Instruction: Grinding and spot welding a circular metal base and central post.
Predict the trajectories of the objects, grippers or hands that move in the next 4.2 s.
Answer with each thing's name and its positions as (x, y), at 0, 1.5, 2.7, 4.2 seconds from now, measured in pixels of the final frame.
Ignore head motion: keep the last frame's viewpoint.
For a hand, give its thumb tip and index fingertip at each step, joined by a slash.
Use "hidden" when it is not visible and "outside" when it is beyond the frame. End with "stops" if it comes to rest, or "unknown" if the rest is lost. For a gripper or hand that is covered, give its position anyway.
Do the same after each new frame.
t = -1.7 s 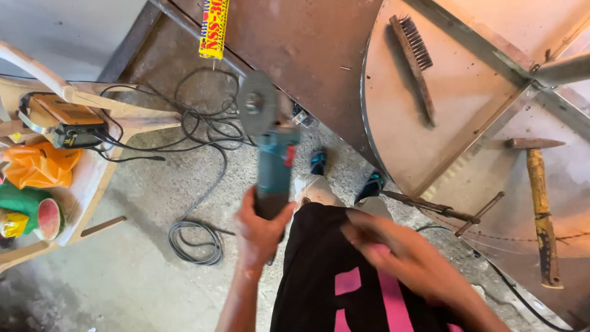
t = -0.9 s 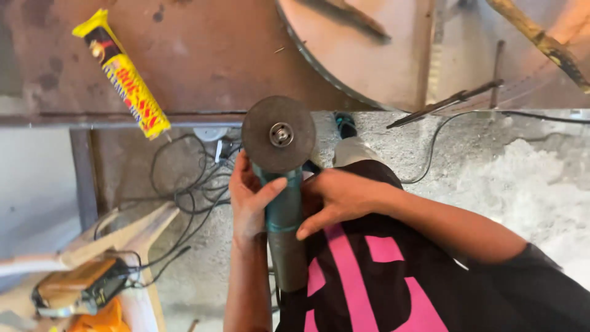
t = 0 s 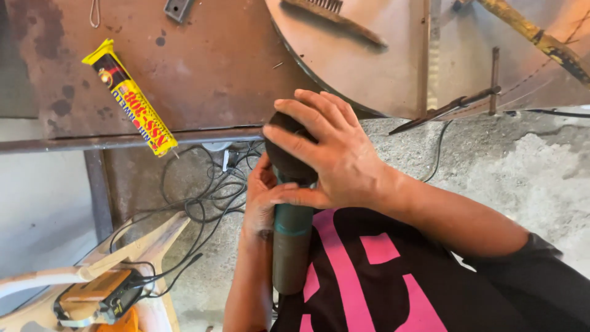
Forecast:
teal angle grinder: (293, 210) (291, 49) outside outside
black cutting disc: (293, 148) outside outside outside
left hand: (289, 188)/(287, 139) (317, 66)/(276, 39) (257, 2)/outside outside
right hand: (278, 182)/(279, 117) (311, 124)/(305, 104) outside outside

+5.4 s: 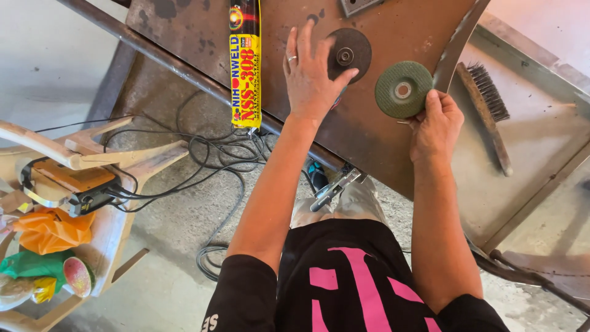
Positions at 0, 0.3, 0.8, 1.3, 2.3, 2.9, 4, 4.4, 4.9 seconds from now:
teal angle grinder: (334, 100) (334, 100) (334, 100) (334, 100) (334, 100) (334, 100) (308, 87) (308, 85) (308, 91)
black cutting disc: (347, 55) (347, 56) (323, 34) (292, 44) stops
green grinding disc: (404, 89) (400, 90) (391, 83) (340, 60) (343, 54) stops
grinder lock nut: (345, 56) (339, 52) (285, 42) (276, 55) (341, 55) stops
left hand: (353, 71)/(333, 47) (350, 60)/(332, 49) (300, 41)/(289, 33) (286, 57)/(270, 53) (348, 66)/(337, 45) (346, 66)/(332, 34) (353, 71)/(324, 23) (349, 71)/(321, 23) (358, 79)/(321, 27)
right hand: (434, 91)/(422, 93) (430, 89)/(419, 92) (423, 84)/(414, 85) (365, 57)/(360, 63) (365, 57)/(361, 65) (366, 57)/(361, 65) (342, 59)/(351, 37) (337, 62)/(352, 33) (363, 81)/(374, 79)

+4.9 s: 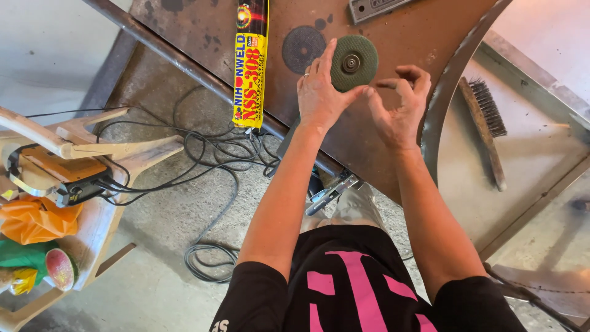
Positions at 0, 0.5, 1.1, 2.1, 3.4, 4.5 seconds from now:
teal angle grinder: (316, 107) (319, 109) (316, 116) (306, 138) outside (291, 270)
green grinding disc: (353, 63) (356, 67) (352, 71) (322, 91) outside (281, 243)
grinder lock nut: (351, 63) (354, 67) (349, 74) (321, 89) outside hidden
wooden wire brush: (483, 129) (483, 129) (483, 129) (524, 100) (373, 58) (373, 58)
yellow-handled hammer: hidden (587, 235) (587, 235) (587, 235) (587, 235) outside
left hand: (365, 91)/(331, 38) (368, 95)/(335, 44) (355, 92)/(331, 48) (320, 157)/(305, 131) outside outside/(308, 317)
right hand: (370, 94)/(381, 92) (420, 121)/(438, 104) (350, 84)/(358, 65) (494, 160)/(501, 154) outside (589, 256)/outside

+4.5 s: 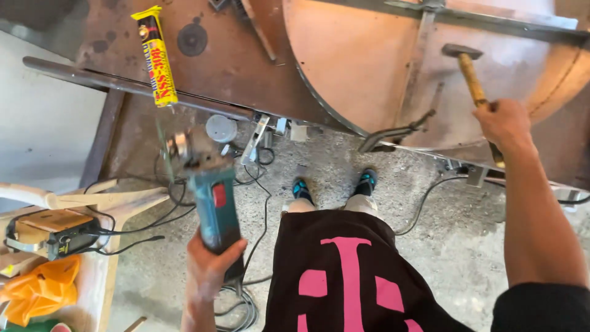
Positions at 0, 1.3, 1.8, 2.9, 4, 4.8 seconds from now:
teal angle grinder: (214, 205) (200, 207) (206, 205) (191, 174) (201, 106) (249, 106)
green grinding disc: (166, 152) (165, 169) (178, 167) (165, 134) (192, 57) (240, 60)
grinder lock nut: hidden hidden (176, 162) hidden (192, 57) (240, 60)
yellow-handled hammer: (477, 92) (419, 105) stops
black C-clamp: (396, 134) (399, 116) (417, 133) (421, 137) (390, 177) (399, 164)
left hand: (243, 242)/(229, 229) (229, 239)/(223, 236) (233, 240)/(227, 236) (222, 207)/(215, 203) (210, 129)/(179, 117) (402, 196)/(388, 192)
right hand: (476, 110)/(488, 117) (422, 108)/(422, 108) (435, 126)/(434, 126) (453, 128)/(449, 125) (407, 169)/(405, 152) (407, 147)/(431, 140)

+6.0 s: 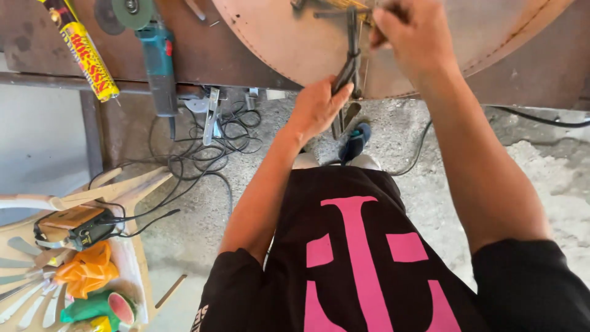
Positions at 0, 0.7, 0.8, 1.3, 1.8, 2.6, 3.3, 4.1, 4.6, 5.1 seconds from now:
teal angle grinder: (158, 57) (158, 57) (158, 57) (158, 57) (158, 57) (158, 57) (158, 57) (137, 89) (138, 151) outside
green grinding disc: (133, 7) (133, 7) (133, 7) (133, 7) (133, 7) (133, 7) (133, 7) (101, 44) (87, 107) outside
grinder lock nut: (132, 5) (132, 5) (132, 5) (132, 5) (132, 5) (132, 5) (132, 5) (98, 44) outside outside
yellow-handled hammer: (341, 5) (341, 5) (341, 5) (341, 5) (341, 5) (341, 5) (341, 5) (365, 81) (189, 56) (197, 29)
black C-clamp: (348, 72) (166, 65) (114, 31) outside outside stops
circular metal base with post: (369, 39) (369, 39) (369, 39) (369, 39) (369, 39) (364, 51) (390, 29) outside stops
left hand: (351, 88)/(340, 93) (88, 25)/(123, 42) (21, 6)/(65, 16) outside outside (357, 111)/(347, 104) (246, 93)/(227, 84) (171, 132)/(160, 131) (184, 203)/(174, 191) (402, 102)/(392, 80)
right hand: (375, 17)/(373, 20) (449, 64)/(440, 65) (463, 76)/(454, 82) (461, 167)/(453, 168) (437, 165)/(423, 169) (430, 103)/(421, 114) (429, 146)/(423, 156) (386, 107)/(405, 111) (204, 87)/(206, 68) (448, 15)/(401, 24)

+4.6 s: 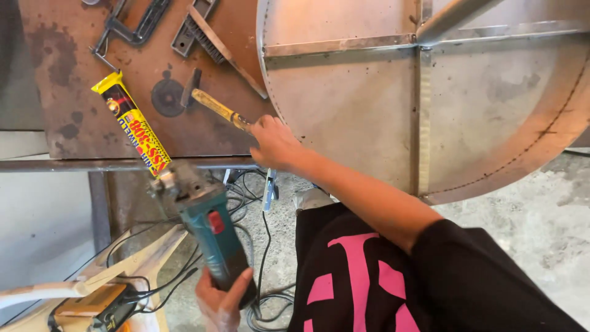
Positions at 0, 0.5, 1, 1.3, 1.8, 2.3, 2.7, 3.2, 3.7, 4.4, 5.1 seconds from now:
teal angle grinder: (212, 235) (479, 127) (576, 111) (532, 103) (512, 96) (481, 88) (484, 84) (488, 78) stops
green grinding disc: (161, 196) (538, 48) outside (561, 20) (522, 22) (489, 22) (493, 17) (499, 11) (500, 7) stops
grinder lock nut: (292, 94) (530, 50) outside (558, 20) hidden hidden hidden hidden hidden hidden hidden
yellow-handled hammer: (229, 114) (236, 90) stops
left hand: (247, 273)/(232, 259) (463, 190)/(446, 161) (545, 169)/(519, 156) (513, 164)/(497, 155) (487, 95)/(477, 107) (471, 64)/(469, 86) (468, 61)/(469, 89) (475, 53)/(475, 82) (476, 54)/(471, 82) (475, 55)/(470, 84) (469, 57)/(467, 85)
right hand: (252, 152)/(252, 133) (508, 122)/(455, 116) outside/(562, 86) (568, 84)/(519, 93) (529, 64)/(508, 81) (474, 62)/(492, 81) (473, 57)/(494, 80) (475, 55)/(493, 79) stops

